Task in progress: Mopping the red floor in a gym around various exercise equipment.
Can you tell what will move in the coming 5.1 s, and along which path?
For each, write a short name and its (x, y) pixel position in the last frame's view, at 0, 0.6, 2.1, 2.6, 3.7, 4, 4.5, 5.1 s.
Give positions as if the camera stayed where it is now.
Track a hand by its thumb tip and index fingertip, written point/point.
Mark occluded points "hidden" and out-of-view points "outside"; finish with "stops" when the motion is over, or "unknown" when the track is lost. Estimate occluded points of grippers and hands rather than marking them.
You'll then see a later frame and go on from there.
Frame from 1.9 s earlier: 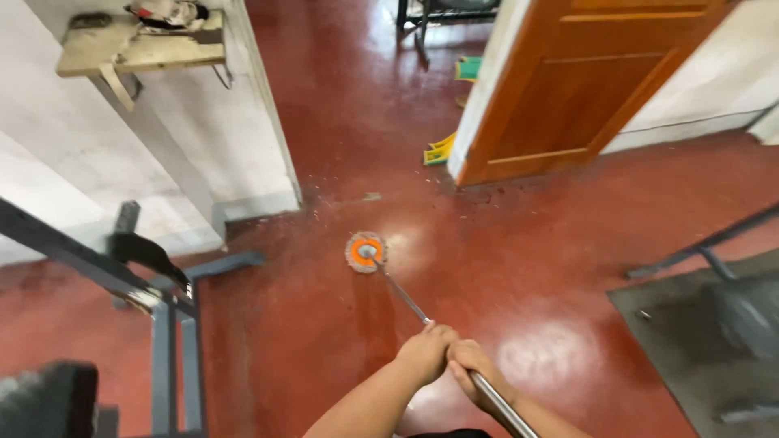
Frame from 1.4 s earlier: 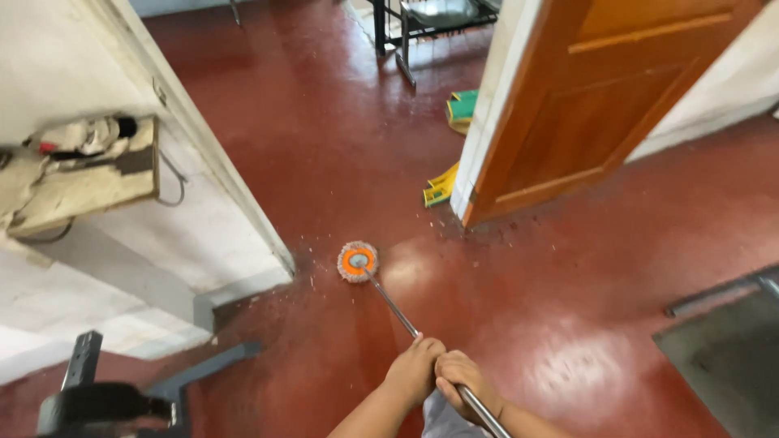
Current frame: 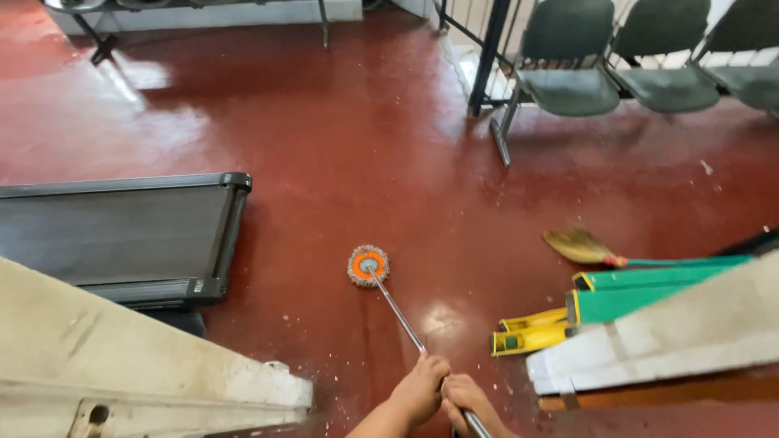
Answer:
orange round mop with metal handle: (402, 319) (412, 296) outside outside outside outside outside outside
left hand: (446, 385)/(445, 380) (459, 356)/(458, 346) outside outside outside outside outside outside
right hand: (442, 408)/(440, 403) (458, 366)/(458, 368) outside outside outside outside outside outside

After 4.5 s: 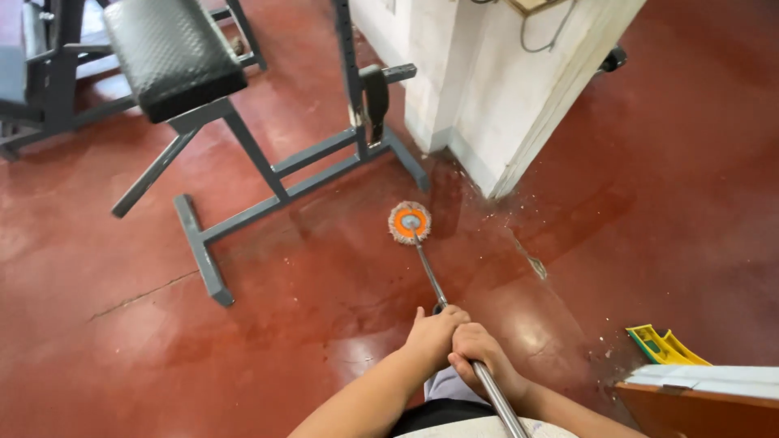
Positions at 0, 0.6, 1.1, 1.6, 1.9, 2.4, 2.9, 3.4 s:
orange round mop with metal handle: (435, 285) (399, 202) (419, 135) (417, 121) (406, 162) (243, 297) (261, 276) (382, 189)
left hand: (465, 339)/(465, 332) (436, 254)/(435, 254) (457, 190)/(458, 189) (444, 168)/(444, 172) (439, 212)/(439, 210) (298, 335)/(301, 333) (324, 303)/(323, 301) (422, 230)/(422, 227)
right hand: (451, 360)/(458, 366) (422, 257)/(425, 261) (452, 166)/(453, 163) (436, 142)/(443, 146) (427, 197)/(432, 200) (263, 372)/(279, 368) (296, 325)/(304, 324) (415, 225)/(427, 224)

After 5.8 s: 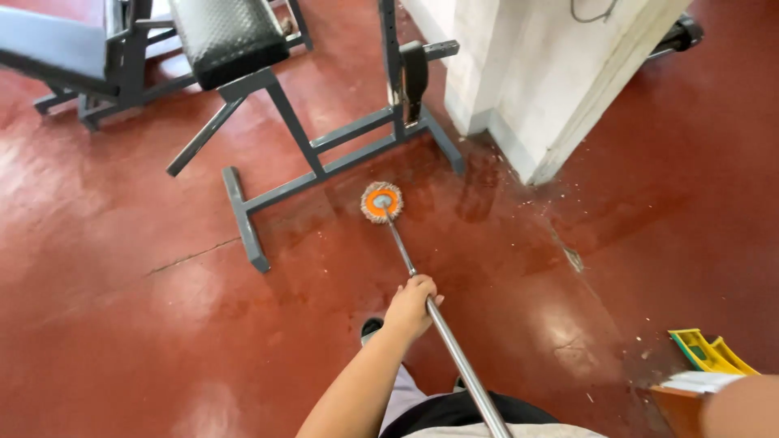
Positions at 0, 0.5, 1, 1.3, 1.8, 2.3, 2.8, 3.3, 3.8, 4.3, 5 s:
orange round mop with metal handle: (408, 262) (361, 208) (329, 186) (304, 173) (322, 256) (405, 318) (346, 232) (343, 211) (393, 357) (397, 393) (322, 244)
left hand: (438, 299)/(426, 299) (386, 239)/(376, 243) (352, 223)/(346, 225) (343, 222)/(338, 225) (373, 299)/(364, 301) (442, 366)/(438, 363) (385, 275)/(381, 277) (383, 255)/(375, 257) (436, 393)/(428, 396) outside (359, 292)/(352, 291)

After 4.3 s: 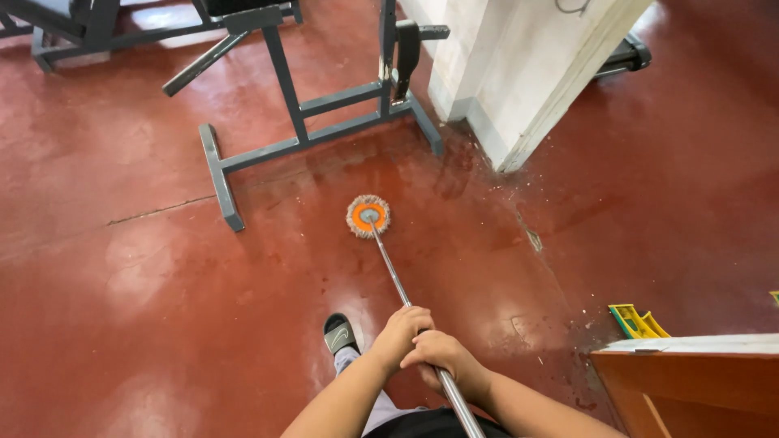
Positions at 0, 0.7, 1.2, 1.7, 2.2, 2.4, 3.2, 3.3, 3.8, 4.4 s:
orange round mop with metal handle: (398, 285) (334, 159) (341, 96) (359, 69) (346, 162) (340, 197) (307, 161) (302, 143) (302, 126) (333, 214)
left hand: (430, 339)/(430, 338) (362, 211)/(356, 208) (369, 145)/(364, 145) (390, 115)/(387, 115) (388, 207)/(385, 201) (391, 242)/(389, 232) (357, 174)/(350, 178) (349, 154)/(342, 159) (349, 135)/(341, 138) (384, 258)/(377, 261)
right hand: (422, 369)/(407, 366) (336, 204)/(330, 201) (353, 131)/(346, 126) (387, 100)/(363, 91) (397, 210)/(358, 201) (390, 195)/(370, 188) (328, 192)/(330, 188) (321, 175)/(321, 175) (322, 160)/(315, 163) (356, 239)/(346, 236)

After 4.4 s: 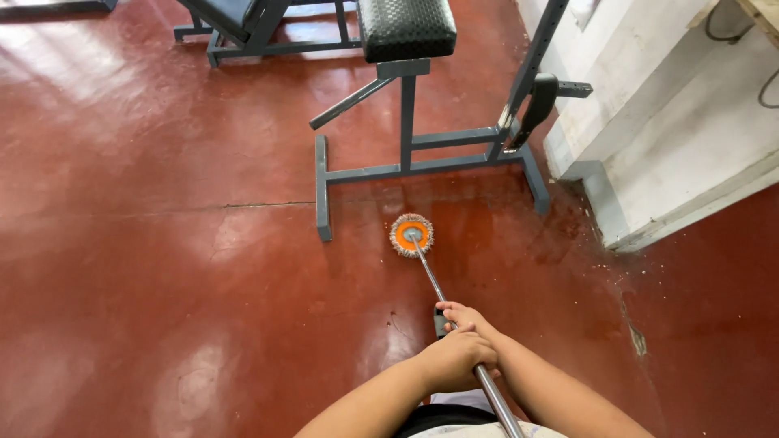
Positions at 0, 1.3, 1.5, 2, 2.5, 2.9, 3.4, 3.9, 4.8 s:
orange round mop with metal handle: (437, 290) (454, 191) (461, 232) (461, 313) (465, 233) (473, 180) (483, 233) (470, 372) (401, 216)
left hand: (492, 374)/(483, 374) (504, 223)/(498, 223) (512, 287)/(502, 286) (516, 416)/(501, 412) (514, 292)/(505, 292) (522, 215)/(514, 216) (541, 292)/(535, 292) outside (457, 256)/(459, 256)
right hand: (449, 312)/(439, 305) (455, 214)/(445, 216) (461, 258)/(451, 258) (466, 329)/(455, 327) (469, 260)/(461, 262) (474, 210)/(467, 211) (478, 260)/(474, 262) (474, 385)/(453, 371) (411, 248)/(404, 248)

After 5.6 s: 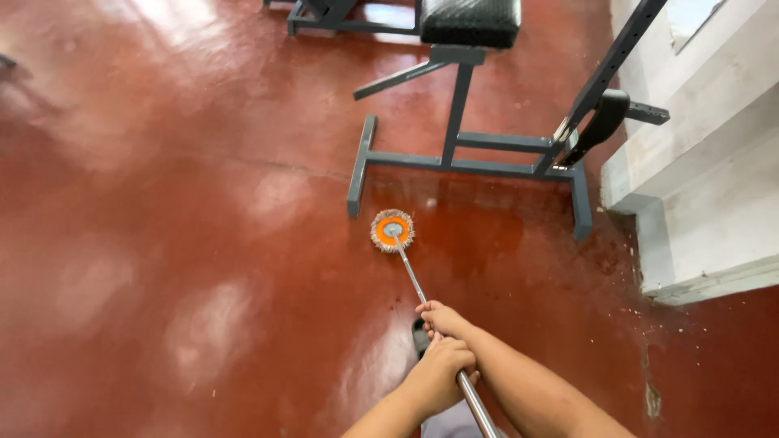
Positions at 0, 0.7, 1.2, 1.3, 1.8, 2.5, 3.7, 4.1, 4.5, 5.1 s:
orange round mop with metal handle: (420, 293) (395, 270) (380, 196) (378, 191) (350, 267) (310, 321) (298, 425) (334, 421) (381, 297) (402, 278)
left hand: (474, 373)/(471, 372) (439, 339)/(433, 336) (411, 228)/(405, 226) (411, 226)/(401, 225) (366, 339)/(357, 337) (312, 422)/(303, 424) outside outside (383, 390)/(384, 388) (417, 366)/(411, 365)
right hand: (425, 311)/(419, 307) (407, 290)/(402, 288) (392, 223)/(388, 223) (390, 220)/(386, 219) (370, 288)/(367, 287) (338, 339)/(334, 338) (329, 428)/(325, 427) (361, 423)/(357, 422) (391, 321)/(388, 318) (408, 302)/(403, 304)

